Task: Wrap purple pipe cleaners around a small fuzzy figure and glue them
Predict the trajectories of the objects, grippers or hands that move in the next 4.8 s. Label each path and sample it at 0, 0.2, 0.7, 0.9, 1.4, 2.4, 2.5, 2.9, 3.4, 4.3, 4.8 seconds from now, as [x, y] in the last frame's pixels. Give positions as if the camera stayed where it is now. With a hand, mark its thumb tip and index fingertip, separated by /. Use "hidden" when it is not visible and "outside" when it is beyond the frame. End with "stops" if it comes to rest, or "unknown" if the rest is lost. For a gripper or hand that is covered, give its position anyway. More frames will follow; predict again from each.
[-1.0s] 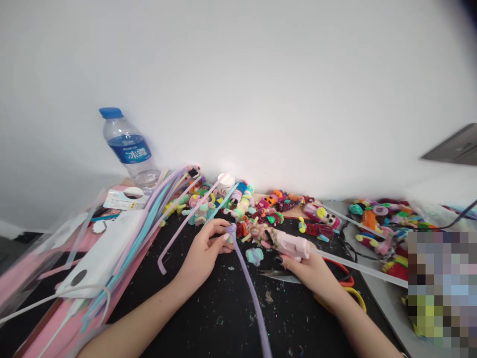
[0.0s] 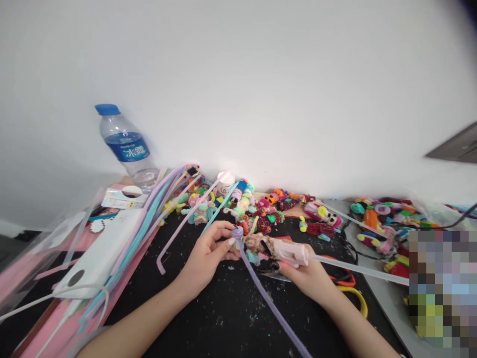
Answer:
small fuzzy pastel figure: [237, 238] [237, 237] [237, 237] [237, 237] [235, 235] [243, 246] [245, 248] [248, 253] [251, 259] [255, 264] [255, 265]
long purple pipe cleaner: [268, 298] [269, 299] [263, 297] [265, 300] [267, 298] [298, 302] [305, 302] [304, 292] [303, 295] [317, 295] [320, 297]
pink hot glue gun: [282, 250] [282, 250] [283, 249] [283, 249] [294, 227] [297, 223] stops
left hand: [236, 239]/[235, 230] [235, 238]/[234, 230] [236, 238]/[234, 229] [236, 238]/[234, 229] [234, 235]/[233, 227] [240, 245]/[243, 237] [241, 246]/[244, 240] [246, 251]/[246, 244] [247, 256]/[248, 249] [250, 259]/[250, 252] [251, 263]/[251, 254]
right hand: [275, 260]/[270, 260] [276, 260]/[269, 256] [277, 258]/[269, 254] [277, 258]/[270, 255] [292, 238]/[291, 224] [261, 270]/[261, 270] [267, 263]/[263, 270] [274, 258]/[269, 265] [271, 259]/[267, 267] [265, 262]/[265, 271] [264, 264]/[267, 277]

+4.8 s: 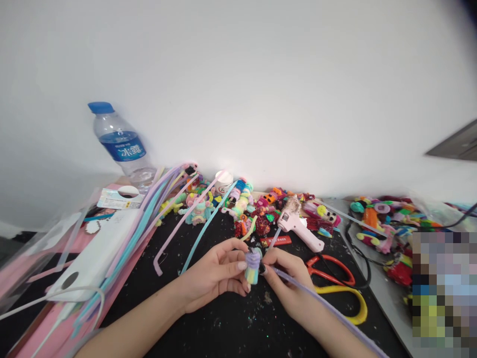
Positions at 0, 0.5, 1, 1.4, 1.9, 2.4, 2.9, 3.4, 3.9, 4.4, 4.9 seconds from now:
small fuzzy pastel figure: [253, 266] [252, 264] [253, 265] [255, 260] [254, 262] [253, 264] [253, 265] [253, 260] [252, 258] [248, 253] [251, 257]
long purple pipe cleaner: [319, 298] [314, 297] [328, 291] [344, 279] [332, 287] [314, 294] [307, 297] [307, 297] [286, 299] [292, 301] [262, 309]
left hand: [248, 264]/[249, 254] [248, 259]/[247, 252] [249, 262]/[249, 254] [250, 261]/[252, 248] [248, 257]/[249, 254] [250, 263]/[246, 259] [251, 263]/[246, 260] [247, 257]/[249, 252] [256, 274]/[249, 252] [248, 260]/[245, 237] [252, 265]/[255, 251]
right hand: [262, 264]/[265, 277] [260, 265]/[260, 275] [262, 267]/[262, 281] [262, 259]/[259, 270] [261, 260]/[257, 269] [262, 264]/[255, 272] [261, 265]/[254, 275] [263, 263]/[254, 267] [262, 273]/[270, 280] [265, 272]/[260, 281] [256, 280]/[255, 290]

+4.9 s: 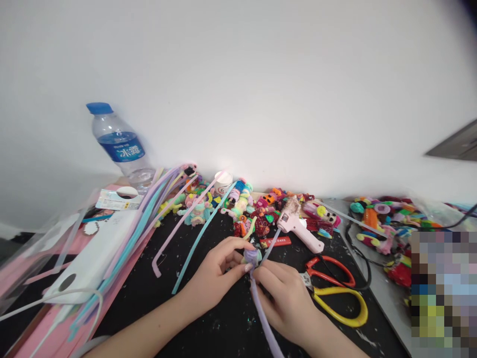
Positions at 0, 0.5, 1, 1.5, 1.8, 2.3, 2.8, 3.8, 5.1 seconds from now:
small fuzzy pastel figure: [250, 259] [232, 234] [235, 236] [235, 238] [236, 240] [236, 240] [235, 239] [235, 239] [248, 258]
long purple pipe cleaner: [261, 311] [179, 218] [180, 228] [179, 227] [181, 227] [181, 227] [181, 227] [180, 227] [160, 269]
pink hot glue gun: [295, 223] [295, 223] [293, 223] [296, 241] [283, 257] [282, 257] [283, 256] [283, 257] [295, 225]
left hand: [251, 266]/[254, 252] [230, 234]/[229, 222] [231, 237]/[232, 223] [233, 238]/[233, 225] [235, 240]/[235, 227] [235, 240]/[235, 228] [234, 239]/[234, 227] [232, 240]/[234, 226] [245, 260]/[253, 252]
right hand: [255, 281]/[254, 291] [282, 246]/[278, 237] [299, 236]/[302, 217] [289, 248]/[286, 244] [275, 265]/[275, 265] [274, 266]/[279, 270] [275, 263]/[282, 270] [276, 262]/[283, 269] [247, 278]/[241, 273]

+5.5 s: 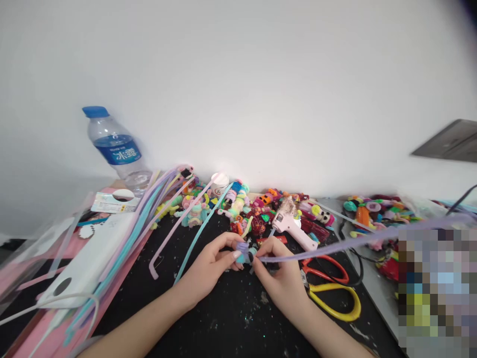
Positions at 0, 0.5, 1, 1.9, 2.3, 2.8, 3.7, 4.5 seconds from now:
long purple pipe cleaner: [343, 246] [329, 263] [329, 263] [328, 268] [331, 273] [324, 285] [323, 293] [324, 289]
left hand: [240, 253]/[244, 245] [242, 253]/[246, 245] [242, 254]/[245, 247] [240, 253]/[246, 242] [250, 270]/[246, 246] [243, 260]/[244, 246] [246, 259]/[249, 245] [246, 257]/[247, 246]

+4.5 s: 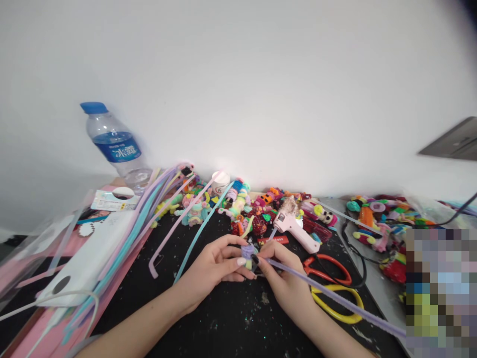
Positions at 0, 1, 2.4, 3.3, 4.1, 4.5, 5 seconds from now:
long purple pipe cleaner: [328, 292] [328, 290] [328, 291] [342, 283] [328, 289] [308, 301] [276, 304]
right hand: [258, 256]/[259, 268] [258, 256]/[261, 268] [258, 256]/[263, 270] [258, 256]/[260, 269] [256, 256]/[255, 267] [258, 260]/[257, 269] [253, 268]/[248, 278]

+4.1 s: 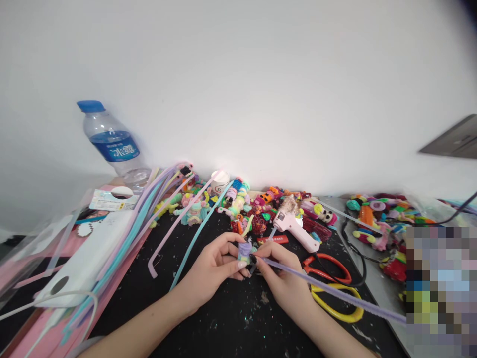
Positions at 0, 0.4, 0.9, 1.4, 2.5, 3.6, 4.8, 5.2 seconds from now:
small fuzzy pastel figure: [244, 255] [245, 255] [244, 256] [233, 237] [233, 238] [233, 238] [227, 233] [230, 236]
long purple pipe cleaner: [328, 288] [308, 300] [276, 303] [231, 293] [133, 290] [131, 271] [205, 291] [251, 289]
pink hot glue gun: [291, 222] [291, 222] [291, 222] [291, 222] [277, 259] [278, 257] [287, 217] [280, 216]
left hand: [249, 263]/[247, 245] [247, 260]/[247, 246] [246, 257]/[247, 249] [235, 239]/[232, 229] [232, 239]/[230, 230] [231, 241]/[230, 229] [226, 235]/[225, 225] [229, 239]/[232, 231]
right hand: [256, 255]/[255, 266] [257, 259]/[257, 268] [253, 268]/[248, 278] [277, 247]/[271, 224] [270, 268]/[276, 268] [274, 265]/[282, 267] [294, 231]/[295, 213] [283, 235]/[286, 216]

